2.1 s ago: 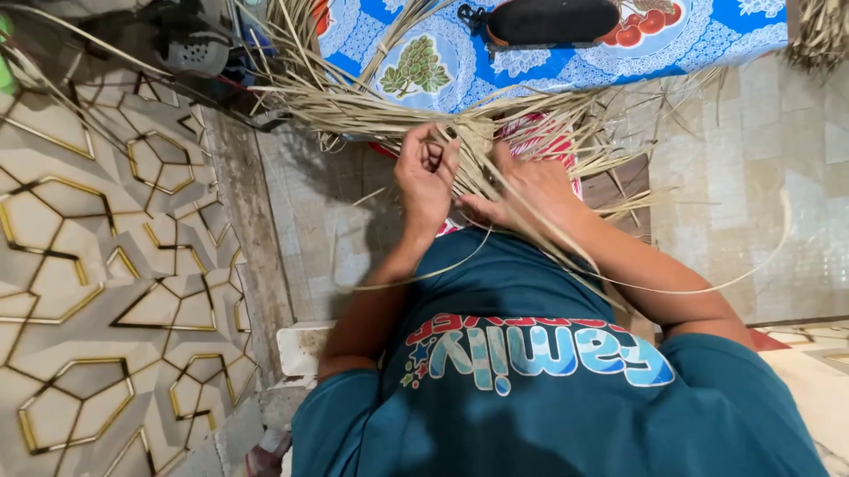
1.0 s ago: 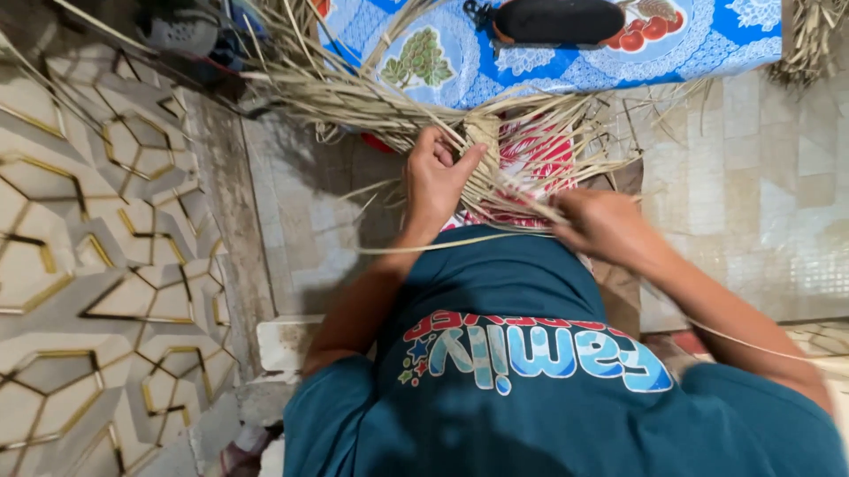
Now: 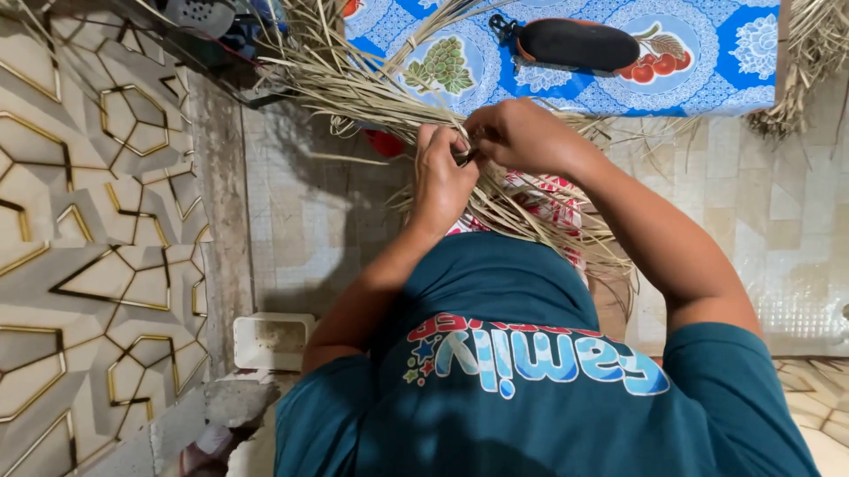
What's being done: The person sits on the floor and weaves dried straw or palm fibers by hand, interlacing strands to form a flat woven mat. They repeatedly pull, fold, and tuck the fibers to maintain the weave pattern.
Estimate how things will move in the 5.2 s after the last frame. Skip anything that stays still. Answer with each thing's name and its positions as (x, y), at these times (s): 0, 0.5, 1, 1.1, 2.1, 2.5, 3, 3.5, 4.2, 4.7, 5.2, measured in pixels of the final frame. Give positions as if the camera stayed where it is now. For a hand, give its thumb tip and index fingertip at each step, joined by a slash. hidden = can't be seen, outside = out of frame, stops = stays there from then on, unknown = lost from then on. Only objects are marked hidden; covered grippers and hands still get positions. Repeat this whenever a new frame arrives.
left hand: (481, 156)/(459, 154) (476, 153)/(461, 147) (470, 132)/(471, 147) (468, 137)/(469, 152) (466, 152)/(464, 149) (459, 154)/(464, 152) (457, 160)/(459, 162) (470, 152)/(461, 157) (459, 161)/(466, 157) (462, 162)/(466, 167) (466, 160)/(470, 163)
right hand: (481, 142)/(468, 149) (475, 145)/(493, 136) (408, 297)/(406, 291) (402, 371)/(391, 371) (497, 159)/(499, 157) (480, 160)/(474, 156) (464, 144)/(458, 141) (471, 136)/(461, 145) (477, 158)/(471, 152) (466, 152)/(464, 153) (489, 182)/(489, 176)

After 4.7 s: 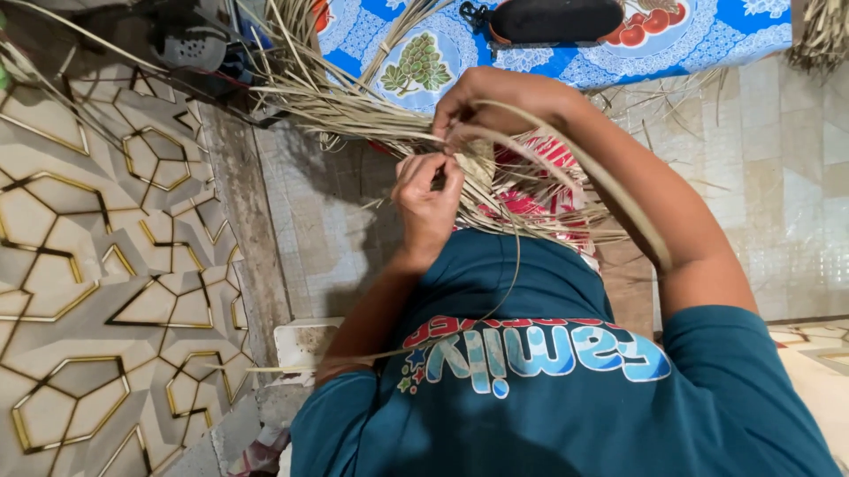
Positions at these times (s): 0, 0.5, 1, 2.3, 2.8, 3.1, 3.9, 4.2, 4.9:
woven straw piece with loose strands: (476, 164) (475, 174) (474, 162) (492, 166) (488, 163) (485, 156) (491, 151) stops
left hand: (448, 159)/(452, 164) (452, 156)/(457, 158) (449, 161)/(457, 166) (341, 85)/(374, 93) (470, 149)/(468, 140) (470, 148)/(468, 134) (478, 155)/(465, 132) (476, 152)/(466, 140) (481, 150)/(478, 141)
right hand: (449, 148)/(447, 150) (477, 176)/(475, 170) (456, 117)/(453, 105) (679, 332)/(632, 334) (575, 195)/(564, 183) (493, 153)/(497, 154) (510, 162)/(511, 162) (500, 168)/(506, 167) (499, 172)/(506, 171)

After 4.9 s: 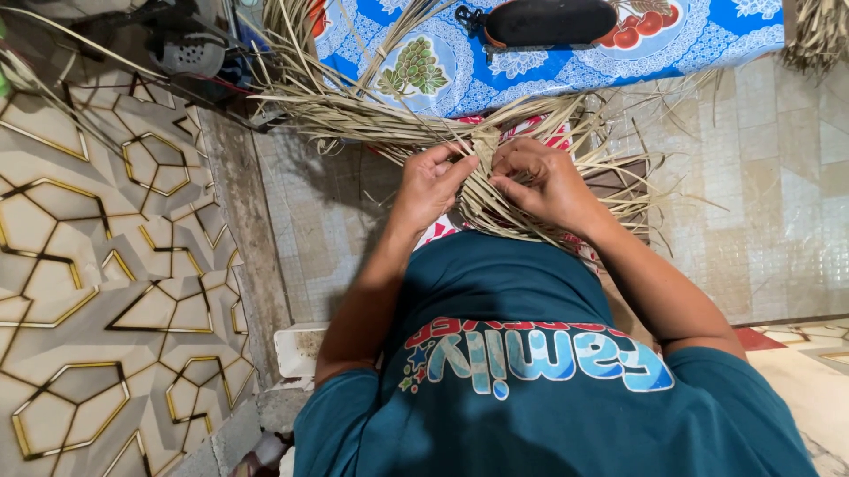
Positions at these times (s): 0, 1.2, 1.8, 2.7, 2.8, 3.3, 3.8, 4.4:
woven straw piece with loose strands: (482, 162) (474, 174) (473, 175) (468, 194) (470, 146) (469, 167) (471, 163) (478, 161)
left hand: (471, 161)/(468, 152) (472, 165)/(447, 170) (135, 206)/(131, 217) (439, 156)/(436, 147) (446, 155)/(442, 144) (441, 165)/(437, 158) (449, 152)/(452, 151) (446, 160)/(446, 165)
right hand: (489, 183)/(496, 181) (461, 150)/(455, 152) (465, 155)/(469, 150) (411, 158)/(401, 166) (371, 263)/(349, 247) (490, 169)/(492, 163) (476, 162)/(506, 183) (536, 182)/(507, 217)

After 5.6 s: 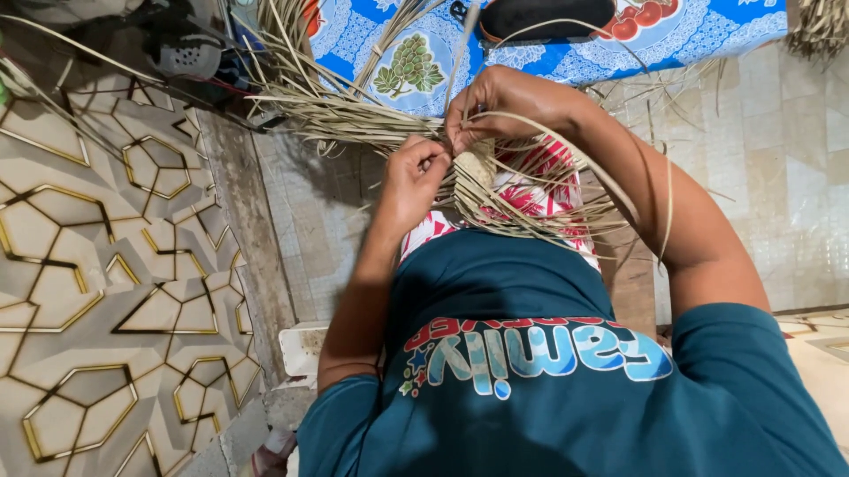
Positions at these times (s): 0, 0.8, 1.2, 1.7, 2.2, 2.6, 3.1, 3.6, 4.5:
left hand: (446, 156)/(453, 160) (461, 160)/(468, 153) (455, 167)/(461, 165) (464, 155)/(467, 156) (466, 173)/(469, 170) (472, 162)/(472, 164) (474, 147)/(471, 134) (251, 11)/(282, 29) (479, 154)/(445, 173)
right hand: (454, 147)/(453, 151) (482, 151)/(476, 152) (453, 143)/(452, 144) (481, 183)/(474, 174) (418, 97)/(434, 102) (500, 203)/(483, 196) (490, 209)/(490, 227) (502, 218)/(508, 237) outside

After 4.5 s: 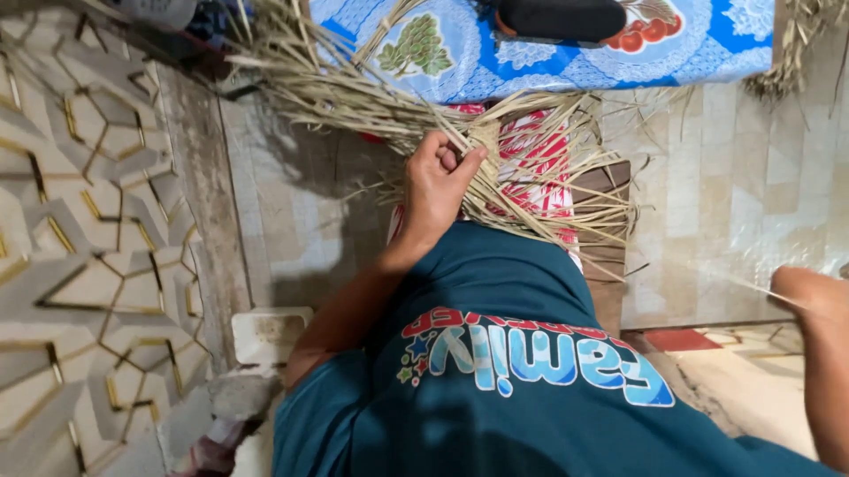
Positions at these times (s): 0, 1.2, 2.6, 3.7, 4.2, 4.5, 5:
woven straw piece with loose strands: (483, 154) (475, 168) (475, 159) (473, 171) (476, 172) (479, 175) (486, 174)
left hand: (481, 152)/(445, 167) (466, 151)/(450, 152) (454, 139)/(458, 143) (444, 153)/(450, 160) (456, 155)/(461, 155) (457, 157)/(467, 150) (461, 172)/(466, 174)
right hand: (789, 294)/(790, 297) (458, 144)/(480, 143) (485, 154)/(501, 136) (460, 142)/(453, 148) (452, 143)/(459, 146) (480, 171)/(475, 167) (461, 142)/(456, 151)

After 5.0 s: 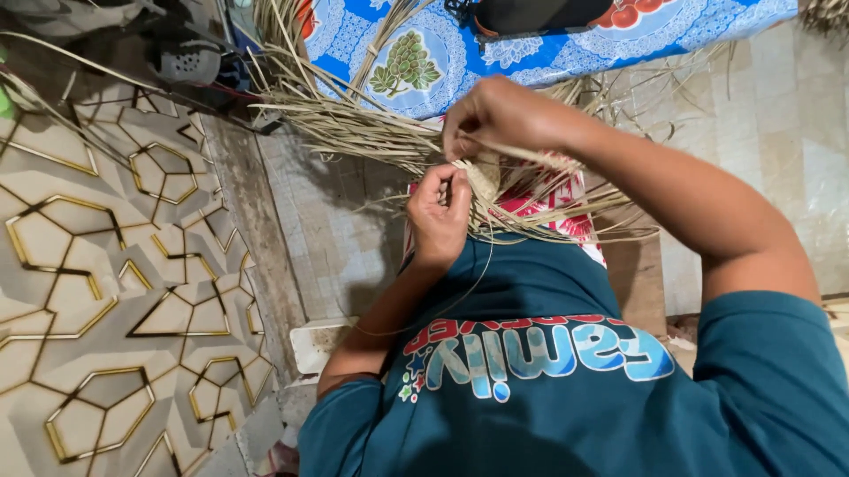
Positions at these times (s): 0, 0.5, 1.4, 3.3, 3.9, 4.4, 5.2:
woven straw piece with loose strands: (484, 175) (480, 178) (486, 177) (477, 170) (476, 175) (501, 161) (579, 200)
left hand: (460, 176)/(465, 177) (460, 169)/(463, 188) (469, 180)/(471, 187) (458, 155)/(451, 184) (462, 159)/(459, 177) (446, 167)/(438, 163) (353, 38)/(400, 48)
right hand: (455, 147)/(451, 157) (482, 199)/(475, 190) (494, 75)/(479, 67) (624, 161)/(626, 121) (468, 220)/(497, 128) (500, 205)/(503, 170) (587, 225)/(593, 192)

